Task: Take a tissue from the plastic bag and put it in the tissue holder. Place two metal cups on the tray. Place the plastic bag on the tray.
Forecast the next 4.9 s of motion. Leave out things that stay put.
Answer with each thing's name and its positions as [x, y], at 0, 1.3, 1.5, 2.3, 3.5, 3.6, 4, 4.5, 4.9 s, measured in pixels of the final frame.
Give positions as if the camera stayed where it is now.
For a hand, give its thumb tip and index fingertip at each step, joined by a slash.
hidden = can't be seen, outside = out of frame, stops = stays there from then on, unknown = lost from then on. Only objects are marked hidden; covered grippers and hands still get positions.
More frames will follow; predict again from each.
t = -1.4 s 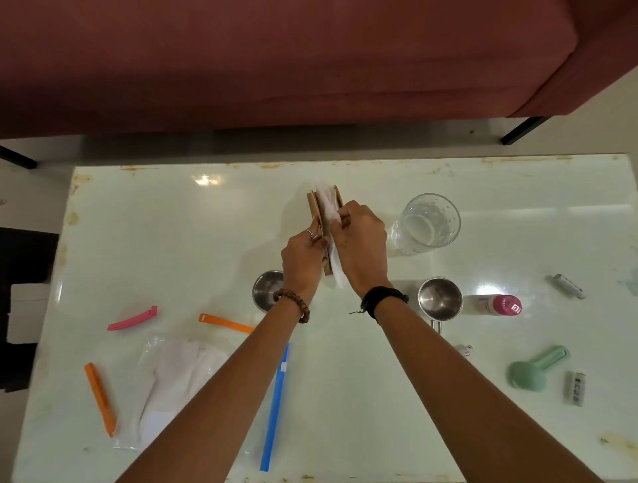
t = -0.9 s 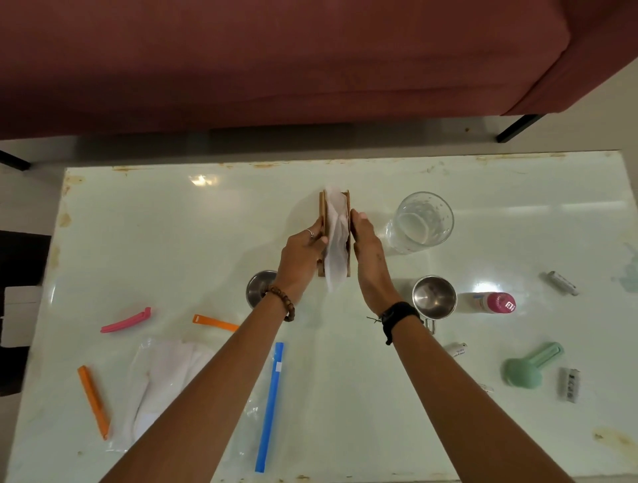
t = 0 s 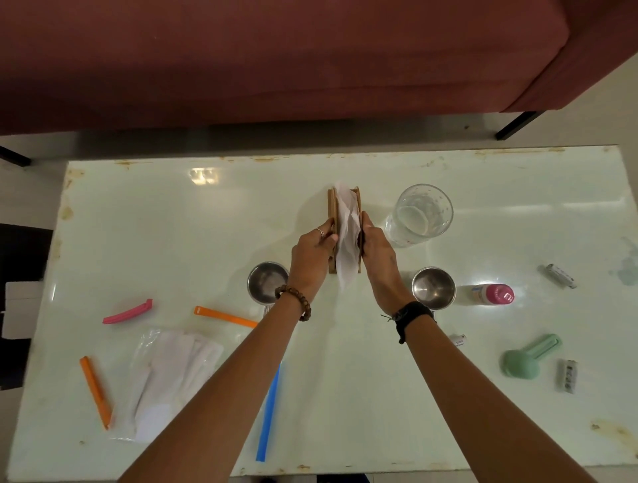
metal cup: [267, 283] [270, 287] [258, 304] outside outside outside outside stops
metal cup: [433, 288] [432, 290] [415, 306] outside outside outside outside outside outside
left hand: [334, 233]/[335, 217] [270, 304]/[285, 314] [267, 322]/[279, 334] outside outside outside outside outside [227, 414]/[239, 355]
right hand: [358, 231]/[348, 215] [430, 298]/[418, 312] [415, 319]/[404, 331] outside outside outside outside outside [246, 380]/[265, 366]

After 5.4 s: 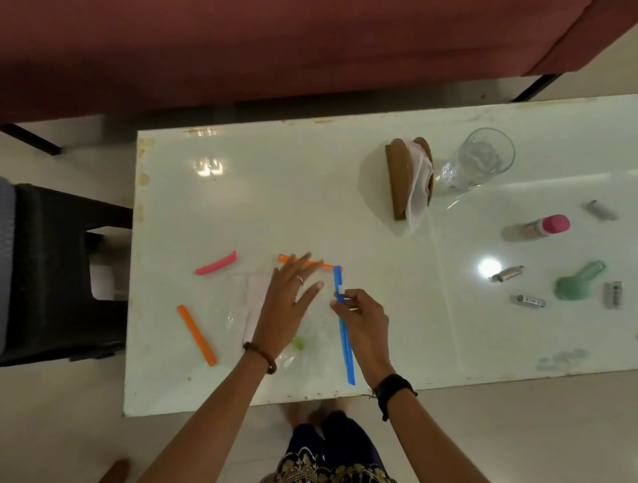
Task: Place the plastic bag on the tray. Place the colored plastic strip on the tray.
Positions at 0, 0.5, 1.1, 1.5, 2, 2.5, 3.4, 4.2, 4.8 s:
clear plastic bag with blue zipper: [289, 322] [241, 285] [265, 260] [292, 240] [95, 185] outside outside outside outside
pink plastic clip: [216, 264] [216, 264] [216, 264] [216, 264] [216, 264] [216, 264] [216, 264] [216, 264] outside
green plastic clip: [297, 344] [297, 344] [297, 344] [297, 344] [297, 344] [297, 344] [297, 344] [297, 344] [84, 311]
left hand: [319, 281]/[323, 257] [238, 226]/[240, 230] [204, 178]/[209, 183] [193, 222]/[220, 227] [48, 251]/[32, 245] outside outside [210, 276]/[212, 246] outside
right hand: [334, 300]/[335, 296] [252, 261]/[258, 278] [304, 288]/[312, 255] [321, 270]/[306, 224] [79, 208]/[34, 176] outside outside [250, 330]/[270, 306] [65, 302]/[72, 276]

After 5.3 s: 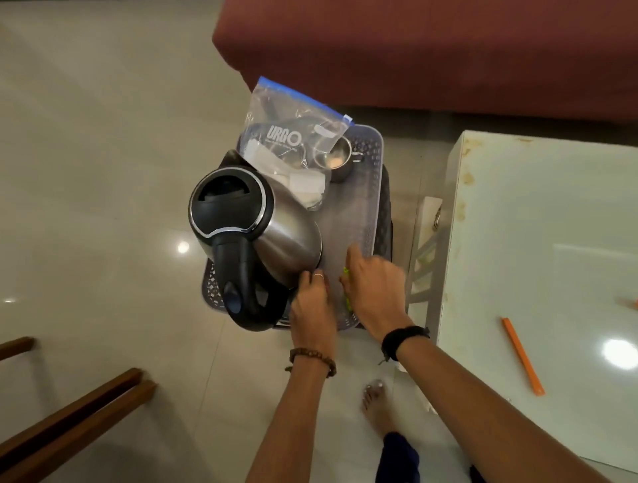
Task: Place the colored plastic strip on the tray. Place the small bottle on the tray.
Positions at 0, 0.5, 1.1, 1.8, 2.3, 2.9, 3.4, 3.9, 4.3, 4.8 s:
pink plastic clip: [395, 291] [331, 289] [331, 289] [331, 289] hidden hidden hidden hidden hidden hidden
orange plastic clip: [522, 356] [522, 352] [523, 348] [334, 249] [350, 244] hidden hidden hidden hidden hidden
orange plastic clip: outside outside [624, 329] [372, 253] [360, 249] hidden hidden hidden hidden [366, 256]
small white labelled bottle: outside outside outside outside outside outside outside outside outside [347, 235]
small white labelled bottle: outside outside outside outside outside outside outside outside outside [382, 217]
left hand: [326, 282]/[326, 281] [487, 331]/[484, 306] [547, 381]/[528, 346] [340, 271]/[337, 261] [368, 263]/[357, 247] outside outside outside outside [356, 241]/[349, 247]
right hand: [347, 262]/[352, 260] [500, 294]/[496, 294] outside [376, 229]/[395, 232] [371, 237]/[374, 242] outside outside outside outside [379, 215]/[390, 207]

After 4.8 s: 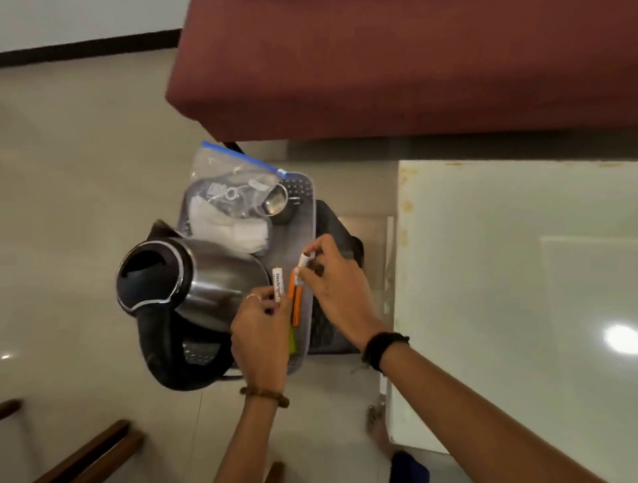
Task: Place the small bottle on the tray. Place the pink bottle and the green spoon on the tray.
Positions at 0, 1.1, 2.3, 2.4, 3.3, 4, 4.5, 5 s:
small white labelled bottle: outside outside outside outside [311, 252] [267, 265] hidden hidden
small white labelled bottle: hidden hidden outside outside [347, 257] [292, 283] hidden hidden
left hand: [285, 289]/[281, 294] outside outside outside [316, 255]/[314, 254] [284, 278]/[279, 283] outside outside
right hand: [300, 265]/[306, 258] outside outside outside [341, 258]/[358, 244] [298, 274]/[295, 269] outside outside

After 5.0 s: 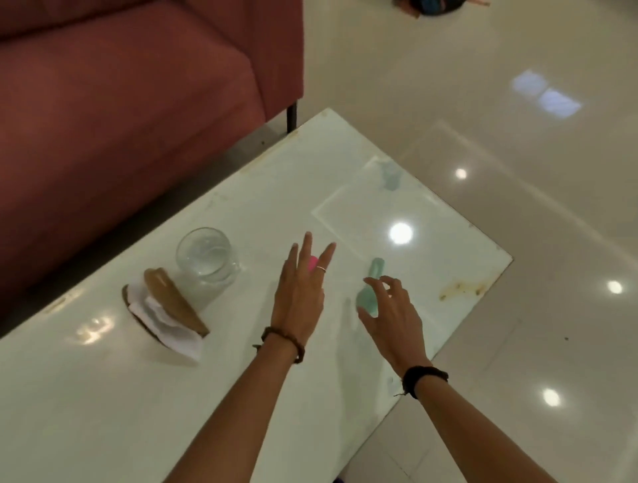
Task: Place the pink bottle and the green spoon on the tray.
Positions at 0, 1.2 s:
pink-capped bottle: [312, 263] outside
mint green spoon: [370, 289] outside
left hand: [323, 277]/[329, 234] outside
right hand: [360, 305]/[367, 279] outside

